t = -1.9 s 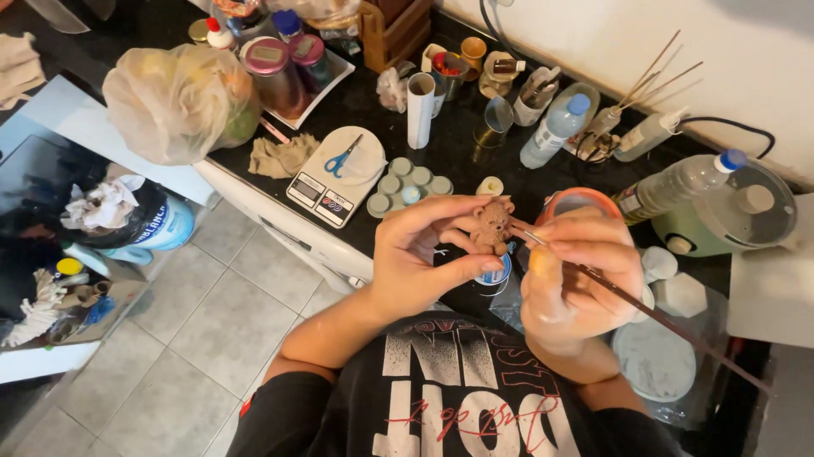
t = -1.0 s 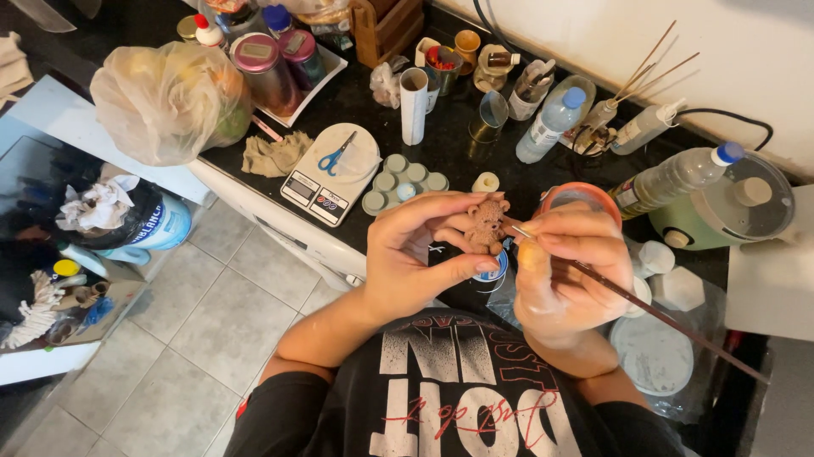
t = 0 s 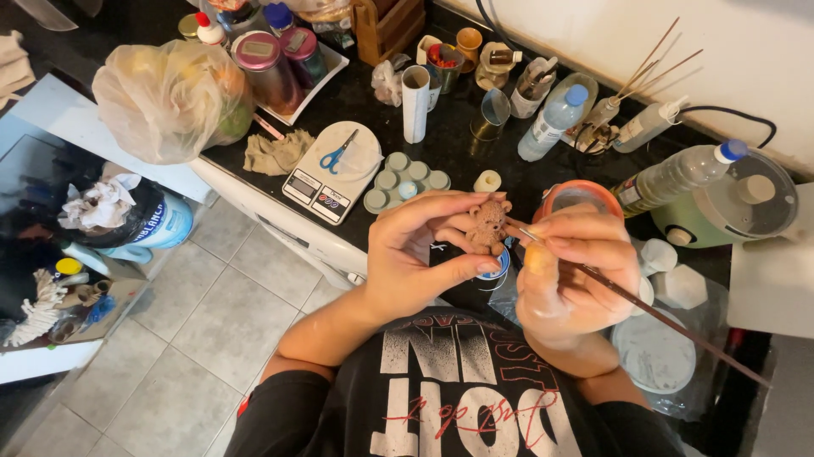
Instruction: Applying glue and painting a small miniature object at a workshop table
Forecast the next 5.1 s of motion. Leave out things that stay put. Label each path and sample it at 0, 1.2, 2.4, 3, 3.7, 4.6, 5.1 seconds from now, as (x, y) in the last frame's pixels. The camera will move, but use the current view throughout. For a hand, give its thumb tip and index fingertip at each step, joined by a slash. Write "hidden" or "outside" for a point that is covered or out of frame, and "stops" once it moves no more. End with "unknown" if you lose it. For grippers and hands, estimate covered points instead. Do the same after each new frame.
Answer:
brown teddy bear figurine: (487, 225) (479, 229) (471, 247) stops
long thin paintbrush: (636, 302) (629, 290) (588, 359) (611, 355) (590, 347) (588, 348) (585, 353)
left hand: (508, 268)/(488, 200) (501, 267)/(472, 202) (483, 271)/(452, 255) stops
right hand: (530, 239)/(552, 247) (520, 256)/(553, 260) (513, 294)/(544, 297) (510, 289)/(545, 293) (517, 300)/(536, 295) (509, 298)/(535, 294) (501, 294)/(530, 296)

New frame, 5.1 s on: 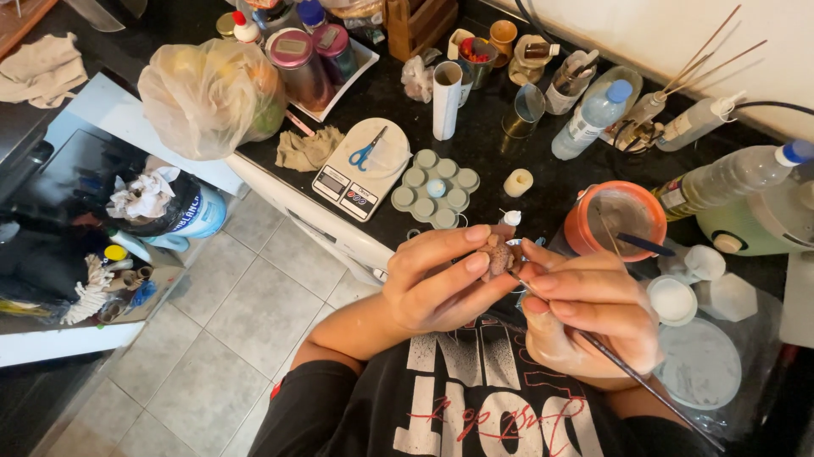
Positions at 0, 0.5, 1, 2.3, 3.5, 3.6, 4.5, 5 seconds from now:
brown teddy bear figurine: (499, 254) (499, 257) (499, 257) (502, 239) (485, 194) (485, 203) (483, 226) (483, 226)
long thin paintbrush: (623, 366) (624, 369) (624, 369) (653, 368) (738, 361) (731, 360) (592, 255) (520, 256)
left hand: (512, 278)/(479, 261) (511, 280)/(478, 263) (510, 283)/(477, 264) (515, 284)/(489, 210) (494, 213)/(500, 185) (493, 220)/(502, 199) (463, 200)/(469, 186) (484, 238)/(488, 217)
right hand: (532, 299)/(564, 302) (529, 301)/(560, 302) (529, 300)/(561, 303) (600, 315)/(626, 313) (708, 287)/(715, 304) (705, 294)/(713, 307) (587, 270)/(603, 281) (524, 273)/(534, 272)

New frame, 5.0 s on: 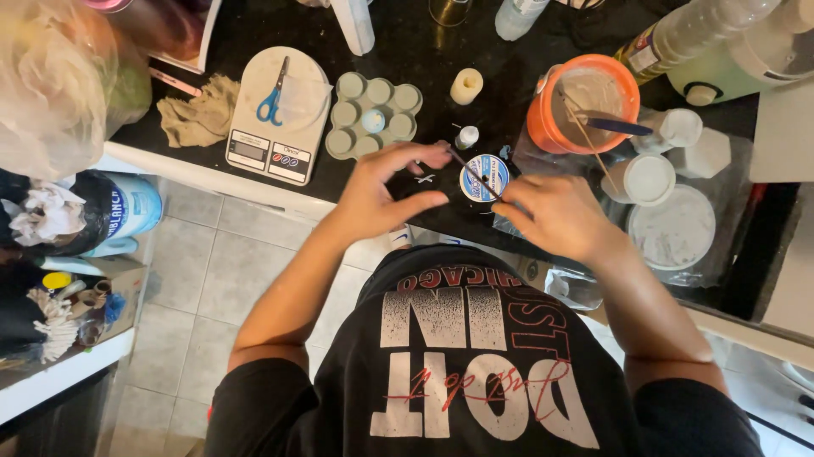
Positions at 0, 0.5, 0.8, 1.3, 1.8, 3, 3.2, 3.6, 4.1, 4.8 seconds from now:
long thin paintbrush: (490, 190) (497, 159) (573, 121) (548, 206) (523, 89) (351, 121) (342, 124) (348, 125) (341, 116) (341, 119)
left hand: (445, 191)/(443, 165) (468, 224)/(485, 215) (446, 199)/(455, 189) (332, 122)/(338, 119) (303, 126)/(326, 140) (260, 214)/(287, 222) (259, 215)/(286, 224) (262, 217)/(287, 224) (272, 212)/(284, 215) (374, 190)/(353, 175)
right hand: (499, 208)/(509, 204) (504, 180)/(492, 174) (553, 145)/(556, 141) (545, 214)/(553, 208) (492, 83)/(496, 76) (367, 99)/(361, 108) (351, 108)/(353, 116) (361, 103)/(359, 110) (360, 77)/(352, 81) (450, 212)/(448, 189)

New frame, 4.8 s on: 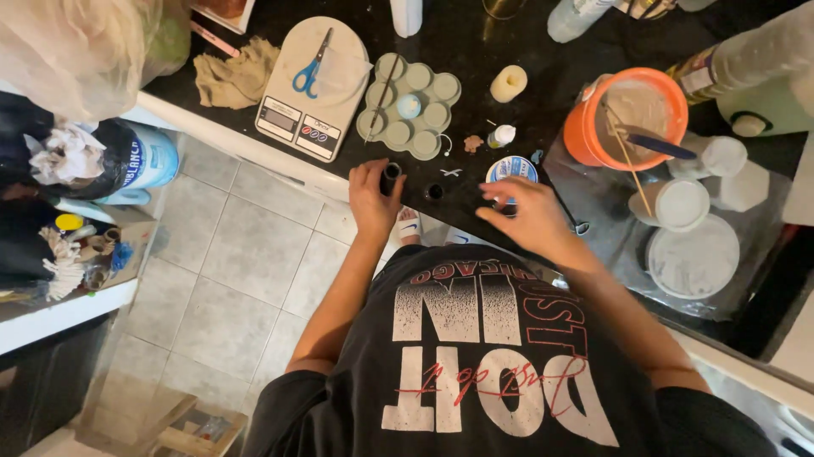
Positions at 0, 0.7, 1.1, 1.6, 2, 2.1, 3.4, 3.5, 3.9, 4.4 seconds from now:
black paint bottle: (434, 193) (503, 203) (543, 212) (558, 201) (541, 203) (547, 212) (535, 213) (529, 220) (516, 92) (450, 3)
small gray bottle cap: (390, 174) (444, 206) (482, 198) (494, 176) (564, 168) (564, 174) (536, 166) (526, 176) (524, 72) outside
left hand: (403, 178)/(385, 160) (466, 235)/(462, 179) (491, 234)/(486, 189) (515, 214)/(513, 164) (548, 191)/(618, 160) (555, 189)/(617, 159) (554, 204)/(590, 170) (531, 222)/(577, 193) (341, 210)/(374, 171) (348, 216)/(352, 210)
right hand: (479, 211)/(481, 188) (497, 221)/(513, 180) (559, 222)/(552, 206) (542, 210)/(573, 176) (573, 209)/(507, 216) (583, 209)/(501, 220) (569, 187)/(500, 216) (569, 184)/(493, 232) (480, 114)/(494, 77) (436, 19)/outside

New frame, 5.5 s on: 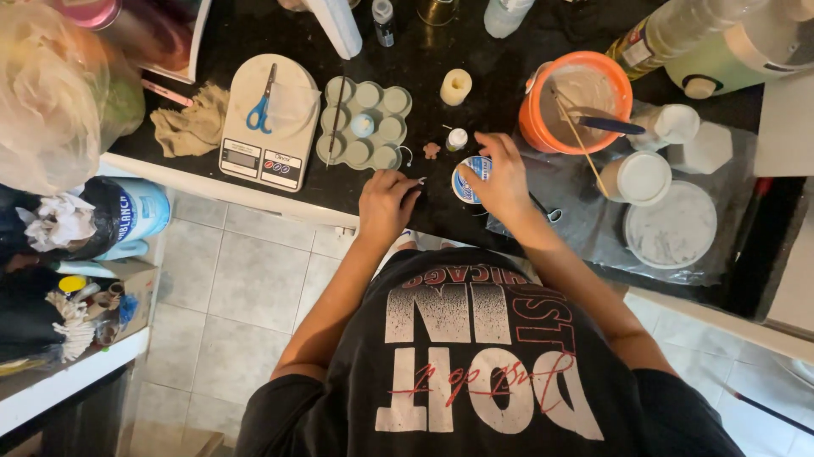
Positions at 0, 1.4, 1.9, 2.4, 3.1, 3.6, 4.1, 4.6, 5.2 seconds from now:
clear glue bottle with white nozzle: (455, 140) (564, 189) (507, 191) (507, 195) (620, 275) (516, 324) (558, 352) (549, 272) (543, 286)
tiny white ribbon bow: (421, 182) (451, 208) (441, 206) (437, 200) (461, 302) (449, 284) (478, 338) (442, 262) (445, 274)
left hand: (418, 192)/(416, 185) (433, 215)/(434, 220) (425, 219)/(426, 217) (436, 223)/(420, 192) (436, 294)/(441, 330) (435, 294)/(437, 317) (466, 334)/(457, 316) (434, 278)/(422, 276) (444, 292)/(435, 284)
right hand: (460, 169)/(477, 139) (551, 195)/(534, 184) (454, 201)/(461, 191) (453, 197)/(460, 189) (667, 295)/(609, 248) (456, 279)/(456, 286) (520, 368)/(472, 338) (467, 284)/(467, 268) (462, 268)/(470, 276)

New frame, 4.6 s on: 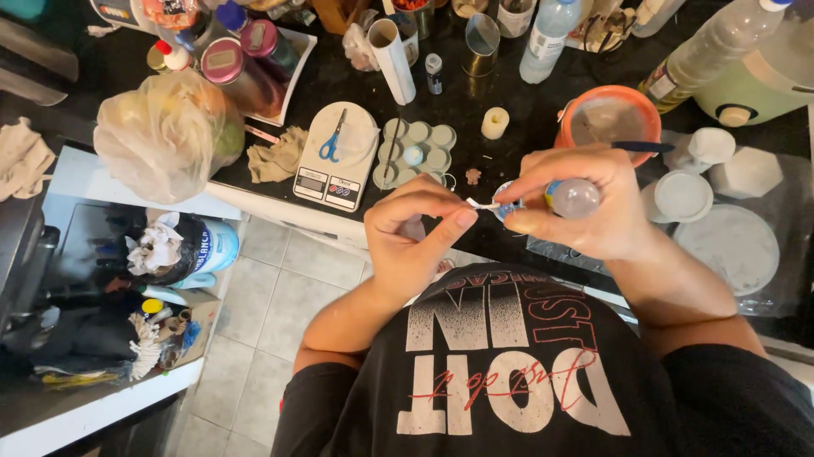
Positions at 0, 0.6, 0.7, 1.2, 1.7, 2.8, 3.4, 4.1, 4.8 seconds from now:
clear glue bottle with white nozzle: (572, 198) (570, 217) (573, 221) (718, 186) (622, 209) (610, 207) (621, 201) (627, 152) (605, 158)
tiny white ribbon bow: (482, 206) (484, 215) (488, 217) (499, 255) (510, 258) (502, 253) (503, 247) (496, 226) (499, 220)
left hand: (475, 215)/(466, 212) (483, 220)/(475, 209) (486, 221)/(477, 211) (462, 271)/(479, 263) (486, 248)/(494, 267) (483, 244)/(491, 263) (482, 239)/(489, 257) (481, 225)/(486, 237) (482, 223)/(485, 233)
right hand: (503, 219)/(503, 199) (499, 210)/(505, 210) (502, 212)/(507, 213) outside/(685, 158) (628, 208)/(582, 207) (611, 185)/(579, 194) (620, 178)/(585, 192) (628, 166)/(595, 147) (600, 160)/(559, 159)

